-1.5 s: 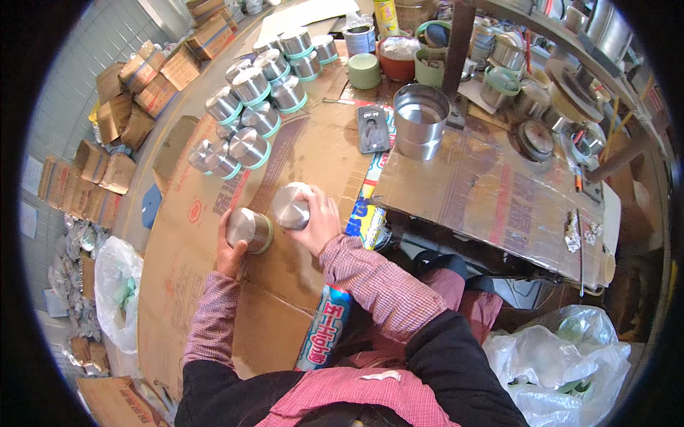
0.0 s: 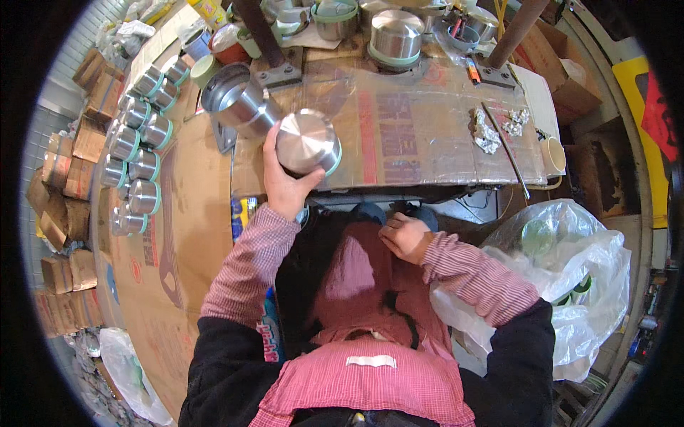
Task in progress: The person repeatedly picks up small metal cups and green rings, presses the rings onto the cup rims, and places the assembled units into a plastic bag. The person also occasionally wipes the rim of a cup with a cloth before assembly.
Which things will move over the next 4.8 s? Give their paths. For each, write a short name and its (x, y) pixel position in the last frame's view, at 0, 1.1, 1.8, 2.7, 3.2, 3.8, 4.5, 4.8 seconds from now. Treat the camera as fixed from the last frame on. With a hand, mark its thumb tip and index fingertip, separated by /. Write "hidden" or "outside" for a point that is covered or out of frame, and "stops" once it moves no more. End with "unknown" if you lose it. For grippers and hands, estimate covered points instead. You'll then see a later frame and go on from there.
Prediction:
steel cup with green ring: (395, 38) (395, 38) (395, 38) (395, 38) (395, 38) (395, 38) (396, 36) (413, 29)
steel cup with green ring: (308, 144) (299, 168) (301, 166) (322, 141) (315, 125) (329, 116) (335, 39) (325, 38)
left hand: (324, 174)/(278, 125) (315, 200)/(251, 154) (314, 198)/(253, 154) (333, 178)/(288, 135) (313, 141)/(285, 107) (321, 130)/(306, 100) (352, 48)/(303, 41) (344, 43)/(297, 41)
right hand: (382, 241)/(384, 236) (402, 212)/(407, 216) (408, 212)/(412, 216) (412, 193)/(418, 198) (412, 213)/(414, 227) (428, 113)/(432, 102) (382, 55)/(428, 29) (387, 45)/(436, 27)

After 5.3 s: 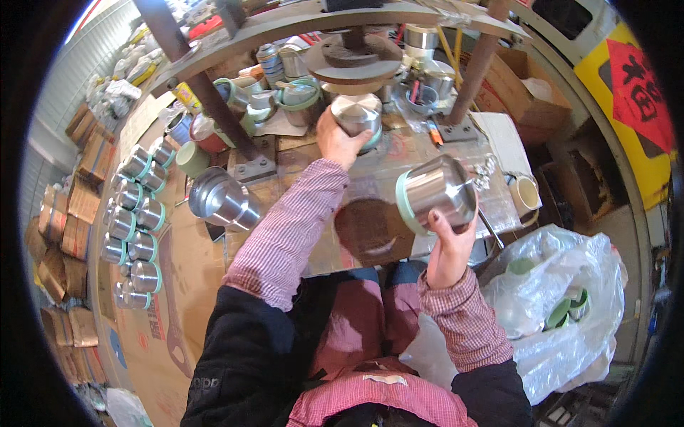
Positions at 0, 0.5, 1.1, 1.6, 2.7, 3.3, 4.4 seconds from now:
steel cup with green ring: (436, 194) (572, 319) (567, 330) hidden hidden hidden hidden
left hand: (369, 137)/(337, 105) (441, 353)/(453, 314) (449, 372)/(460, 364) (257, 290)/(256, 277) (136, 264)/(119, 259) (223, 213)/(237, 198) (135, 216)/(117, 205)
right hand: (429, 216)/(465, 182) (552, 330)/(590, 326) (573, 340)/(584, 338) (478, 277)/(485, 291) (389, 220)/(398, 228) (385, 222)/(395, 232) (383, 225)/(392, 235)

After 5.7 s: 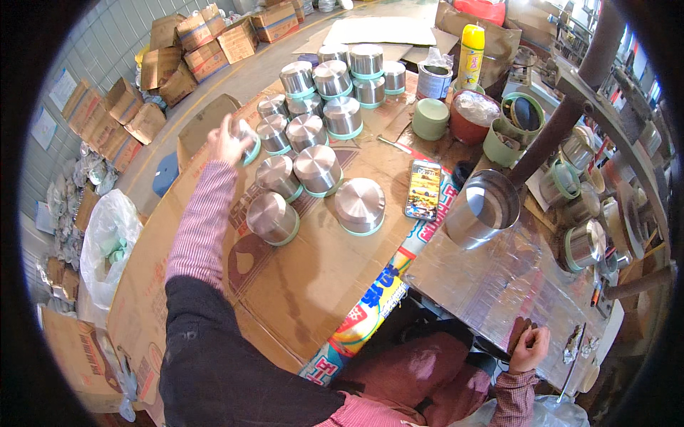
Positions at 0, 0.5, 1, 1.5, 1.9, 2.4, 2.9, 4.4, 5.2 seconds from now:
steel cup with green ring: (582, 246) (582, 246) (582, 246) (582, 246) (582, 246) (582, 246) (582, 246) (562, 388) outside
steel cup with green ring: (274, 108) (279, 116) (284, 124) (277, 102) (269, 119) (328, 217) (503, 336) (577, 235) (582, 245)
steel cup with green ring: (244, 142) hidden hidden hidden hidden (240, 198) stops
left hand: (252, 139)/(231, 116) (279, 102)/(266, 93) (285, 139)/(278, 114) (294, 100)/(275, 89) (260, 103)/(252, 108) (306, 163)/(326, 172) (493, 290)/(491, 290) (568, 253)/(562, 200) (441, 288)/(460, 274)
right hand: (529, 330)/(529, 340) (531, 335)/(531, 346) (531, 333)/(530, 346) (531, 333)/(529, 345) (526, 332)/(526, 345) (523, 328)/(525, 335) (495, 336)/(535, 310) (539, 397)/(573, 381) outside

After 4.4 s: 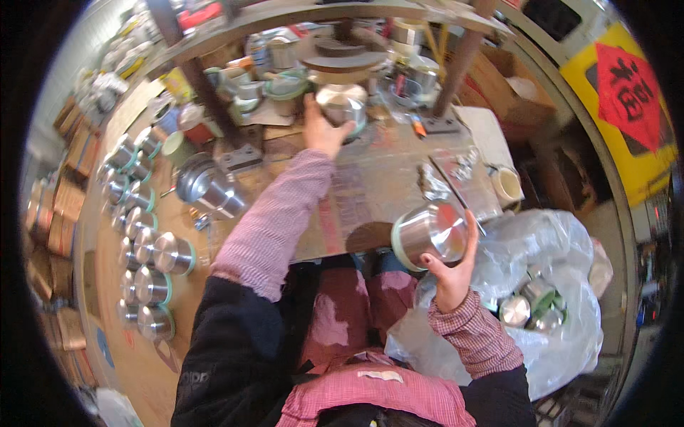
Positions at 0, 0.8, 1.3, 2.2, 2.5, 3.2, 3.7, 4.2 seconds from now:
steel cup with green ring: (430, 235) (523, 295) hidden hidden hidden hidden hidden hidden
steel cup with green ring: (342, 108) (341, 111) (341, 111) (341, 111) (341, 111) (352, 106) (409, 168) (374, 234)
steel cup with green ring: (173, 254) (173, 254) (179, 257) (266, 235) (267, 234) (281, 129) (342, 109) (341, 113)
left hand: (352, 126)/(307, 98) (245, 256)/(244, 236) (189, 258)/(173, 231) (293, 255)/(247, 217) (294, 258)/(237, 214) (304, 145)/(246, 124) (354, 123)/(320, 96) (362, 271)/(379, 220)
right hand: (422, 260)/(465, 210) (516, 295)/(527, 277) (478, 277)/(478, 268) (408, 285)/(417, 288) (396, 258)/(396, 258) (338, 114)/(383, 89) (409, 183)/(440, 155) (371, 252)/(401, 192)

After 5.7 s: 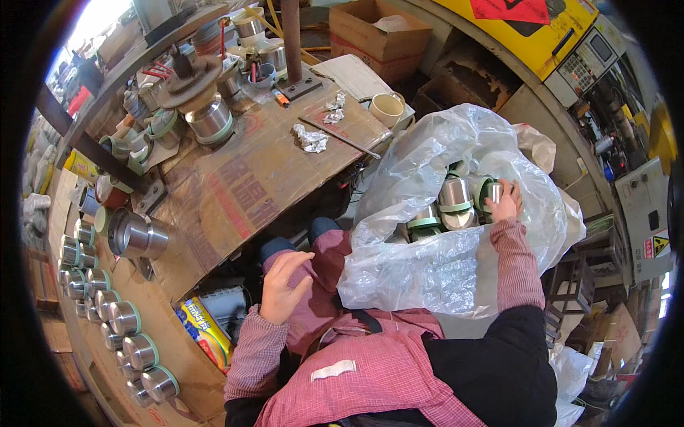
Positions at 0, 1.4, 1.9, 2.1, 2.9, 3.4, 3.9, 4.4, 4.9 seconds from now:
steel cup with green ring: (210, 121) (210, 121) (210, 121) (210, 121) (215, 115) (208, 113) (333, 145) (488, 182) (483, 191)
steel cup with green ring: (124, 318) (127, 315) (147, 313) (152, 301) (153, 321) (183, 301) (196, 128) (211, 116) (209, 121)
left hand: (309, 280)/(308, 255) (133, 310)/(110, 310) (159, 320)/(133, 321) (176, 317)/(140, 312) (168, 332)/(131, 311) (192, 321)/(164, 293) (224, 135)/(169, 130) (233, 129)/(193, 124) (208, 292)/(179, 275)
right hand: (488, 201)/(501, 178) (348, 242)/(350, 240) (285, 208)/(281, 204) (248, 158)/(243, 153) (210, 131)/(231, 91) (201, 127)/(222, 87) (346, 170)/(368, 117) (494, 191)/(518, 173) (481, 208)/(488, 181)

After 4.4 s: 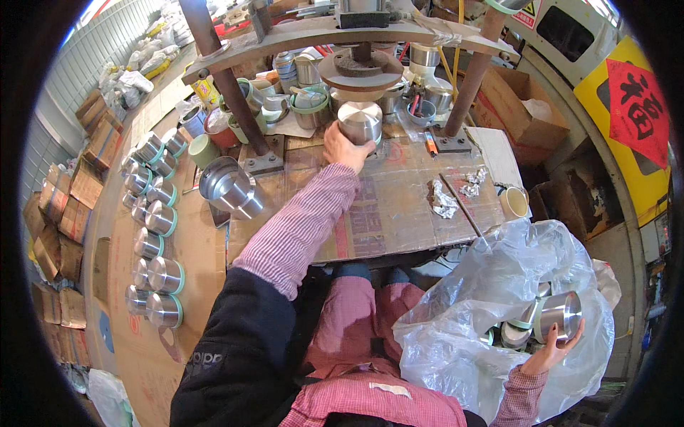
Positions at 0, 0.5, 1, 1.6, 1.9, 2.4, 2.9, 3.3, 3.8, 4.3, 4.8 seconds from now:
steel cup with green ring: (166, 274) (166, 274) (178, 275) (211, 273) (212, 276) (212, 276) (212, 276) (215, 274) (221, 272) (225, 289) (275, 298)
left hand: (373, 145)/(337, 118) (272, 275)/(255, 245) (184, 280)/(159, 257) (222, 289)/(197, 259) (203, 225)/(206, 199) (226, 199)/(239, 189) (212, 213)/(210, 190) (230, 295)/(190, 260) (238, 295)/(192, 262) (241, 317)/(202, 272) (292, 331)/(252, 274)
right hand: (557, 325)/(582, 318) (536, 331)/(555, 311) (521, 307)/(524, 294) (476, 297)/(472, 289) (467, 294)/(462, 287) (462, 303)/(457, 294) (451, 302)/(444, 294) (428, 296)/(421, 290) (416, 299)/(409, 294) (403, 260)/(393, 253) (379, 127)/(409, 106)

